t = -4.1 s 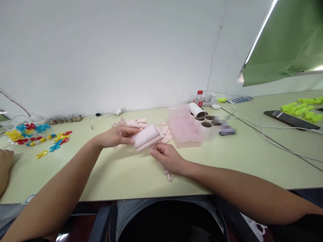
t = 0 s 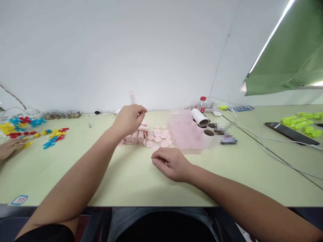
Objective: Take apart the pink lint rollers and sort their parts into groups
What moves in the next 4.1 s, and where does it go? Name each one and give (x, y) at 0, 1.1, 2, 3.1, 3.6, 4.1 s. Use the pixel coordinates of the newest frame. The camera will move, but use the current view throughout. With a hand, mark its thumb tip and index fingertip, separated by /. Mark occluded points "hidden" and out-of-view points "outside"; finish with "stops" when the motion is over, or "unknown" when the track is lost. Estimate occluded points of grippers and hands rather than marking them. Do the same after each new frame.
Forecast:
white lint paper roll: (199, 118) (199, 119) (157, 145) (155, 152) (156, 152) (157, 148)
round pink end cap: hidden hidden (143, 128) (152, 136) (155, 137) (156, 135)
left hand: (158, 113)/(162, 113) (170, 152)/(168, 156) (158, 123)/(161, 123) (169, 133)/(168, 135) (170, 134)/(174, 136) (162, 130)/(169, 122)
right hand: (171, 160)/(169, 162) (213, 122)/(222, 112) (176, 160)/(172, 154) (170, 168)/(169, 153) (170, 167)/(168, 149) (171, 165)/(170, 149)

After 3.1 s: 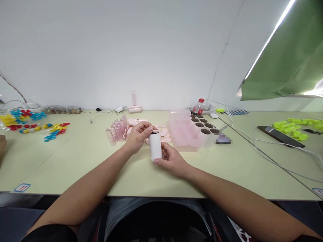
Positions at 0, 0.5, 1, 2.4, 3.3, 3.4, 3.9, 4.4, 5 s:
white lint paper roll: (155, 147) (156, 147) (157, 144) (158, 145) (173, 143) (177, 141) (172, 143) (168, 144) (165, 146)
left hand: (170, 127)/(169, 130) (171, 129)/(174, 132) (164, 125)/(170, 119) (177, 140)/(172, 133) (170, 135)/(171, 139) (169, 138)/(172, 136) (167, 145)/(169, 142) (168, 147)/(170, 143) (170, 130)/(172, 129)
right hand: (169, 161)/(168, 148) (169, 160)/(168, 144) (170, 158)/(169, 144) (171, 157)/(172, 146) (178, 150)/(180, 143) (181, 148)/(183, 141) (177, 151)/(180, 146) (175, 154)/(178, 148) (173, 156)/(175, 149)

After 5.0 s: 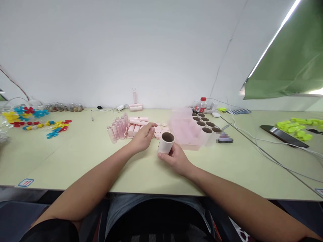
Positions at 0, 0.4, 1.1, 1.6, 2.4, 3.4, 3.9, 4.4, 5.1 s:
white lint paper roll: (166, 144) (162, 145) (163, 144) (164, 143) (163, 144) (162, 145) (162, 144) (173, 136) (169, 137)
round pink end cap: (153, 130) (154, 131) (162, 135) (164, 134) (166, 139) (164, 140) (164, 139) (184, 130) (179, 130)
pink roller frame: (139, 123) (139, 123) (139, 123) (139, 123) (139, 123) (139, 123) (146, 116) (168, 119) (162, 130)
left hand: (171, 128)/(173, 128) (173, 128)/(171, 129) (176, 137)/(178, 134) (180, 148)/(183, 135) (181, 149)/(186, 135) (155, 123)/(155, 124) (155, 118)/(153, 120) (171, 124)/(169, 115) (175, 131)/(170, 123)
right hand: (174, 154)/(176, 147) (173, 156)/(174, 149) (174, 154)/(176, 150) (174, 153)/(174, 146) (184, 140)/(175, 141) (181, 144)/(174, 145) (181, 144)/(174, 144) (205, 134)/(185, 130) (193, 131)/(177, 131)

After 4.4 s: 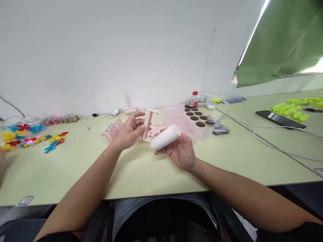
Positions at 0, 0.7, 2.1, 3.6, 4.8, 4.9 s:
white lint paper roll: (166, 138) (164, 138) (162, 153) (163, 157) hidden hidden
pink roller frame: (147, 124) (151, 133) (151, 167) (152, 169) (160, 156) (160, 154)
left hand: (163, 126)/(161, 116) (168, 132)/(163, 124) (170, 148)/(177, 138) (171, 145)/(178, 144) (170, 137)/(177, 138) (169, 137)/(175, 139)
right hand: (196, 132)/(178, 130) (187, 129)/(171, 131) (178, 143)/(165, 156) (176, 139)/(160, 158) (173, 140)/(174, 145) (173, 141)/(174, 145)

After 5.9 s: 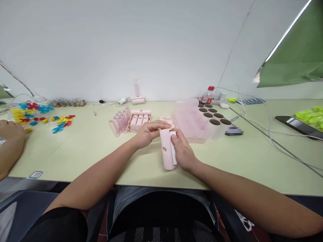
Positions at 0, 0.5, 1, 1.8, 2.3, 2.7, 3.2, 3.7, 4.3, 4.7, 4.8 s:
white lint paper roll: (174, 148) (169, 147) (170, 151) (166, 137) (158, 142) (158, 139) (157, 138) (159, 139) stops
pink roller frame: (166, 149) (162, 146) (163, 148) (162, 143) (156, 149) (156, 145) stops
translucent pink roller handle: (114, 128) (114, 128) (114, 128) (114, 128) (114, 128) (113, 129) (113, 129) (151, 137) (160, 149) (163, 147) (167, 145)
pink handle plug with hanging ring: hidden hidden hidden hidden hidden hidden hidden hidden (111, 130) (109, 129) (100, 129)
left hand: (181, 132)/(185, 130) (185, 137)/(188, 131) (185, 145)/(192, 137) (175, 125)/(174, 128) (161, 144)/(163, 139) (158, 127)/(157, 129) (131, 124)/(125, 127) (154, 128)/(154, 137) (128, 128)/(128, 126) (126, 130)/(122, 131) (122, 132)/(114, 132)
right hand: (187, 133)/(184, 132) (192, 132)/(179, 128) (188, 133)/(177, 149) (179, 143)/(183, 131) (176, 148)/(177, 139) (184, 146)/(177, 143) (181, 148)/(177, 143) (171, 157)/(174, 130) (173, 151)/(173, 150) (175, 150)/(176, 149) (177, 147)/(177, 145)

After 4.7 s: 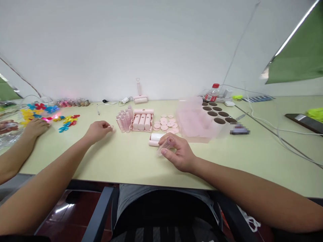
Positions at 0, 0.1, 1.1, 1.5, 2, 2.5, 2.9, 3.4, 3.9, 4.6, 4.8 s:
translucent pink roller handle: (165, 146) (169, 144) (166, 140) (164, 141) (165, 141) (165, 141) (165, 142) (166, 142) (163, 133) (170, 128) (170, 139)
pink handle plug with hanging ring: (113, 128) (104, 128) (156, 133) (156, 134) (157, 136) (158, 137) (158, 138) (155, 135) (151, 131) (152, 132) (158, 153)
left hand: (129, 129)/(125, 130) (125, 131)/(118, 131) (176, 128)/(167, 138) (176, 127)/(166, 138) (177, 129)/(166, 139) (178, 131)/(167, 141) (179, 131)/(167, 141) (179, 133)/(168, 143) (172, 123)/(163, 137) (167, 118)/(171, 131) (177, 132)/(175, 132)
right hand: (178, 149)/(178, 148) (180, 146)/(179, 144) (179, 142)/(178, 136) (178, 142)/(176, 135) (178, 144)/(176, 139) (177, 145)/(177, 142) (176, 145)/(177, 143) (175, 146)/(176, 147) (183, 134)/(182, 138) (192, 127)/(188, 125) (190, 132)/(188, 136)

